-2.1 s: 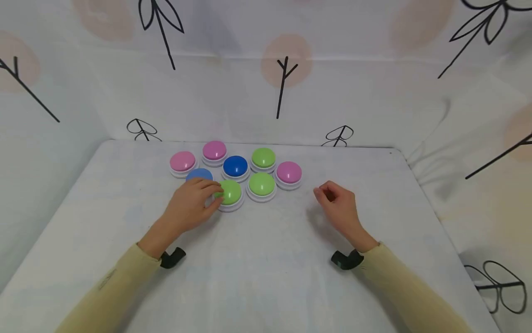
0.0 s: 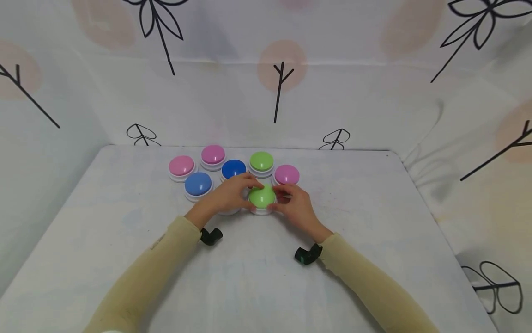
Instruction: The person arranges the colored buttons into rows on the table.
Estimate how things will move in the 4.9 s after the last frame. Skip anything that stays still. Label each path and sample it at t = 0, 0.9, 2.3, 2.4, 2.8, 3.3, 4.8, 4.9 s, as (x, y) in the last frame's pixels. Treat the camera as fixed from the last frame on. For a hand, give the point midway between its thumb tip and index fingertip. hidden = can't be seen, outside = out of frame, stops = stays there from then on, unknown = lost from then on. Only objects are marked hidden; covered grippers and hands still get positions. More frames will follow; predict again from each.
green button with white base: (262, 199) (263, 208) (252, 219) (252, 218) (252, 225) stops
green button with white base: (227, 197) (227, 197) (227, 197) (227, 197) (227, 197) (227, 198) (239, 193) (242, 192)
left hand: (267, 199) (267, 206) (253, 218) (252, 217) (239, 204) (232, 199) (244, 192) (246, 191)
right hand: (278, 198) (276, 207) (266, 218) (267, 218) (264, 205) (244, 195) (250, 192) (253, 191)

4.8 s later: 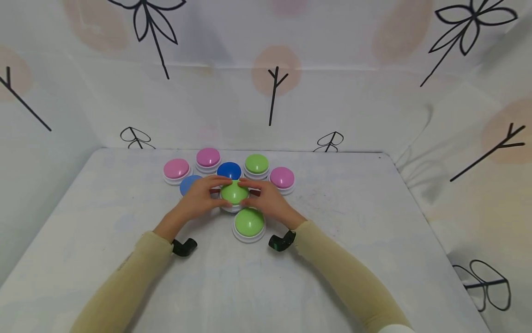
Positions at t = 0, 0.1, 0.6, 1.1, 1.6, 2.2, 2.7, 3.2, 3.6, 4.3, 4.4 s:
green button with white base: (234, 195) (237, 194) (254, 192) (272, 199) (281, 213) (286, 223) (278, 224) stops
left hand: (239, 194) (242, 193) (260, 191) (278, 198) (287, 212) (289, 221) (283, 220) (279, 220) (277, 213) (281, 179) (281, 175)
right hand: (246, 194) (248, 193) (266, 191) (283, 199) (293, 213) (299, 224) (291, 225) (290, 224) (292, 218) (308, 191) (308, 188)

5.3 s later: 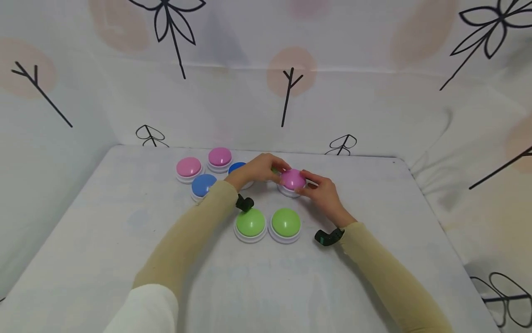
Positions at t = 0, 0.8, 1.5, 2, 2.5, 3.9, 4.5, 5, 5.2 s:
pink button with white base: (293, 181) (292, 183) (298, 184) (310, 194) (318, 207) (322, 228) stops
left hand: (294, 176) (295, 178) (299, 177) (313, 186) (321, 202) (324, 220) (324, 215) (302, 192) (288, 178)
right hand: (306, 181) (305, 183) (311, 183) (323, 193) (332, 209) (338, 229) (340, 211) (317, 196) (309, 186)

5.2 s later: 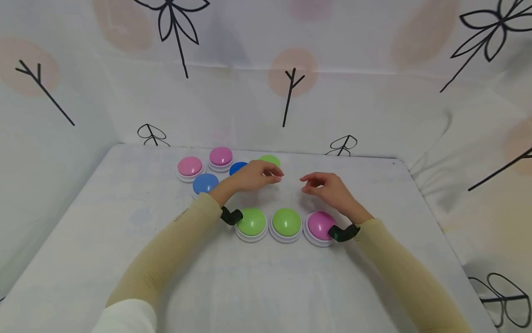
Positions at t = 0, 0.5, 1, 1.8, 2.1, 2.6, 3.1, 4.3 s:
green button with white base: (269, 166) (269, 166) (268, 167) (269, 167) (269, 166) (270, 168) (275, 166) (308, 181)
left hand: (289, 178) (271, 160) (271, 161) (273, 164) (273, 165) (274, 164) (280, 163) (313, 179)
right hand: (309, 186) (292, 167) (282, 164) (280, 166) (279, 166) (282, 165) (286, 165) (322, 181)

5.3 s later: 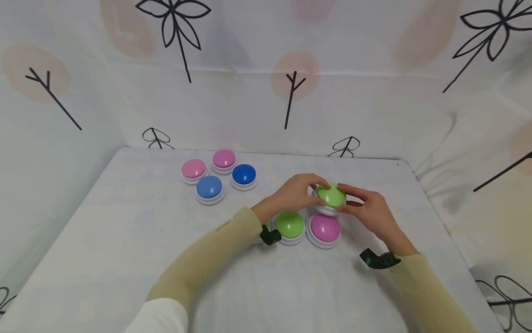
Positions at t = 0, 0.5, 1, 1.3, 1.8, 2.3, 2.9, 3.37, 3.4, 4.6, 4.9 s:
green button with white base: (331, 197) (342, 205) (351, 210) (354, 214) (357, 220) (360, 227) (361, 230) stops
left hand: (336, 197) (347, 203) (355, 208) (359, 211) (361, 219) (361, 225) (362, 225) (363, 226) (363, 227) (334, 198) (311, 190)
right hand: (346, 196) (357, 203) (366, 208) (370, 211) (371, 219) (374, 226) (375, 230) (376, 231) (376, 231) (357, 204) (335, 197)

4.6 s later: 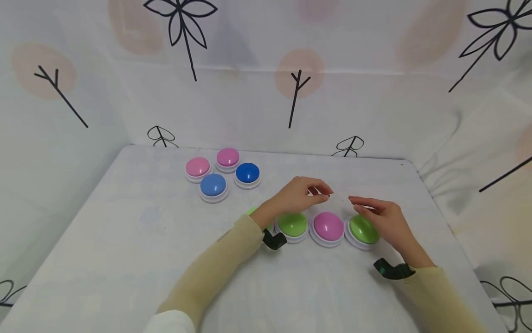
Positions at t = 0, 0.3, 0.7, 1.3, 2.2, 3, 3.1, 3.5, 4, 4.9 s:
left hand: (338, 198) (315, 189) (284, 182) (252, 171) (249, 171) (250, 175) (251, 175) (251, 173) (249, 178) (253, 177)
right hand: (361, 204) (339, 197) (311, 191) (272, 174) (263, 174) stops

